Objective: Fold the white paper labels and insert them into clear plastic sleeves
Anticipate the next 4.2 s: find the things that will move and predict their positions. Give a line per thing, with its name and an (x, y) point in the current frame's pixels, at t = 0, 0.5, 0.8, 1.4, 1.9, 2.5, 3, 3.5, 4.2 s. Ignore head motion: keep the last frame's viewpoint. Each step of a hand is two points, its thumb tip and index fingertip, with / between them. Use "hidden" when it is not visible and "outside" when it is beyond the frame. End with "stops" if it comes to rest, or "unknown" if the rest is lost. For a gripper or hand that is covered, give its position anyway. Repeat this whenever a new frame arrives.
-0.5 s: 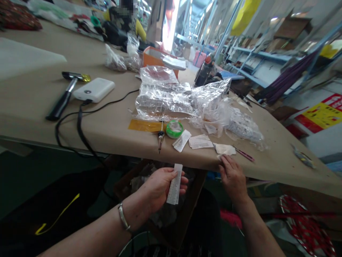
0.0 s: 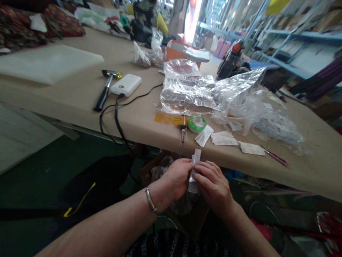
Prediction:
white paper labels: (194, 171) (191, 173) (190, 174) (190, 179) (192, 191) (190, 189) (186, 186) (183, 183) (181, 155)
left hand: (200, 166)/(204, 165) (194, 164)/(196, 163) (193, 165)/(196, 165) (196, 166)/(201, 169) (202, 178)/(205, 180) (199, 175)/(200, 183) (198, 173)/(198, 179) (193, 168)/(193, 177) (182, 155)/(186, 159)
right hand: (200, 181)/(193, 179) (195, 182)/(188, 182) (194, 181)/(190, 183) (204, 171)/(201, 161) (202, 183)/(194, 175) (197, 179)/(192, 163) (195, 173)/(191, 164) (192, 167)/(191, 166) (184, 154)/(184, 156)

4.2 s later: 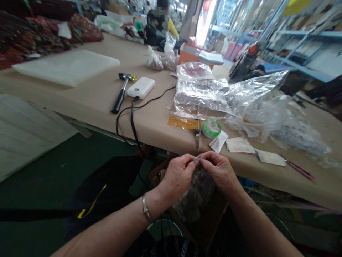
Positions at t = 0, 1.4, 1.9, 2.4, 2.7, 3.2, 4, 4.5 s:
white paper labels: hidden hidden (220, 143) (217, 169) (215, 172) (219, 174) (214, 180) (215, 184)
left hand: (198, 161)/(201, 165) (195, 157)/(197, 163) (194, 166)/(197, 167) (221, 163)/(223, 166) (220, 166)/(221, 168) (224, 171)/(225, 171) (220, 174)/(221, 175) (221, 175)/(223, 177)
right hand: (200, 161)/(199, 162) (204, 160)/(203, 156) (221, 156)/(217, 150) (221, 182)/(216, 179) (232, 161)/(235, 149) (231, 180)/(225, 178) (257, 169)/(268, 156) (256, 180)/(252, 175)

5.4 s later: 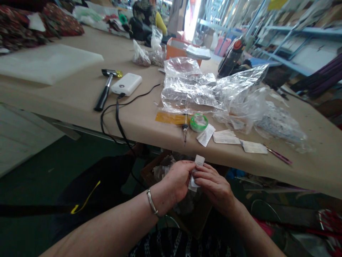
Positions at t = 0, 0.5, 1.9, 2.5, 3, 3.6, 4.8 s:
white paper labels: (196, 172) (194, 174) (197, 192) (192, 183) (185, 182) (184, 184) (182, 172)
left hand: (201, 167)/(204, 166) (199, 166)/(199, 168) (209, 186)/(209, 189) (203, 176)/(202, 182) (197, 171)/(195, 178) (197, 175)/(195, 182) (190, 165)/(188, 176)
right hand: (201, 183)/(194, 184) (197, 190)/(192, 182) (208, 188)/(197, 179) (201, 175)/(198, 163) (194, 169)/(192, 158) (192, 179)/(182, 170) (188, 163)/(189, 165)

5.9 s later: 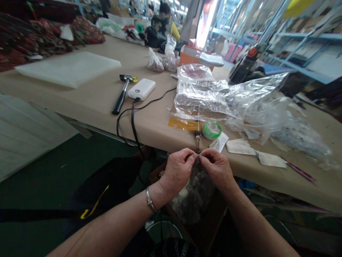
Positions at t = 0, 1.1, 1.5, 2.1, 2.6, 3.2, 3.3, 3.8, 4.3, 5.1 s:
white paper labels: hidden hidden (221, 144) (203, 177) (200, 180) (211, 185) (214, 185) (213, 185) (210, 185) (208, 184)
left hand: (196, 156)/(198, 161) (189, 161)/(191, 156) (196, 168)/(199, 172) (213, 169)/(211, 170) (207, 171)/(207, 174) (216, 174)/(219, 177) (219, 174)/(223, 176) (220, 176)/(221, 178) (217, 175)/(218, 176) (216, 176)/(218, 176)
right hand: (200, 158)/(200, 161) (221, 161)/(218, 155) (224, 158)/(218, 154) (216, 166)/(211, 155) (240, 141)/(240, 139) (242, 166)/(238, 164) (239, 174)/(235, 173) (219, 197)/(214, 197) (254, 174)/(267, 159) (213, 194)/(205, 190)

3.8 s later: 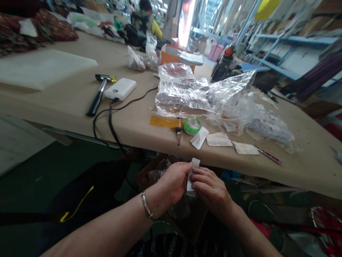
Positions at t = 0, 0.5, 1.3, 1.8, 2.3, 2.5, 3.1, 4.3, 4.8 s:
white paper labels: (192, 177) (191, 177) (188, 176) (186, 176) (189, 186) (188, 191) (188, 201) (174, 185) (176, 160)
left hand: (199, 168)/(200, 169) (197, 167)/(198, 169) (196, 169)/(197, 168) (192, 165)/(191, 168) (196, 172)/(201, 177) (198, 178)/(200, 184) (201, 189)/(202, 192) (184, 171)/(184, 179) (179, 163)/(183, 166)
right hand: (198, 187)/(193, 188) (231, 163)/(241, 148) (192, 185)/(185, 183) (190, 188)/(182, 186) (196, 170)/(198, 171) (193, 173)/(196, 176) (201, 195)/(191, 186) (182, 170)/(183, 170) (179, 160)/(179, 161)

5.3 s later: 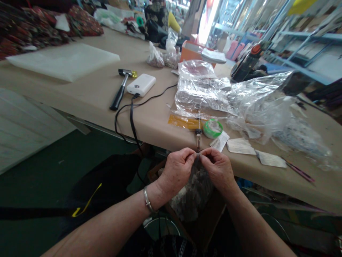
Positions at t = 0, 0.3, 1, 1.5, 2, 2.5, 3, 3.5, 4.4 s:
white paper labels: hidden hidden hidden (222, 144) (214, 170) (211, 182) (213, 184) (208, 184) (209, 183)
left hand: (196, 155)/(199, 160) (196, 154)/(199, 159) (193, 158)/(196, 160) (195, 167)/(198, 170) (218, 167)/(221, 168) (217, 171)/(220, 174) (221, 178)/(226, 179) (217, 173)/(220, 174) (217, 175)/(218, 177)
right hand: (201, 158)/(199, 158) (201, 156)/(200, 157) (210, 163)/(209, 162) (224, 158)/(220, 152) (226, 181)/(223, 172) (242, 165)/(239, 161) (217, 194)/(211, 195) (233, 186)/(235, 171) (213, 195)/(206, 193)

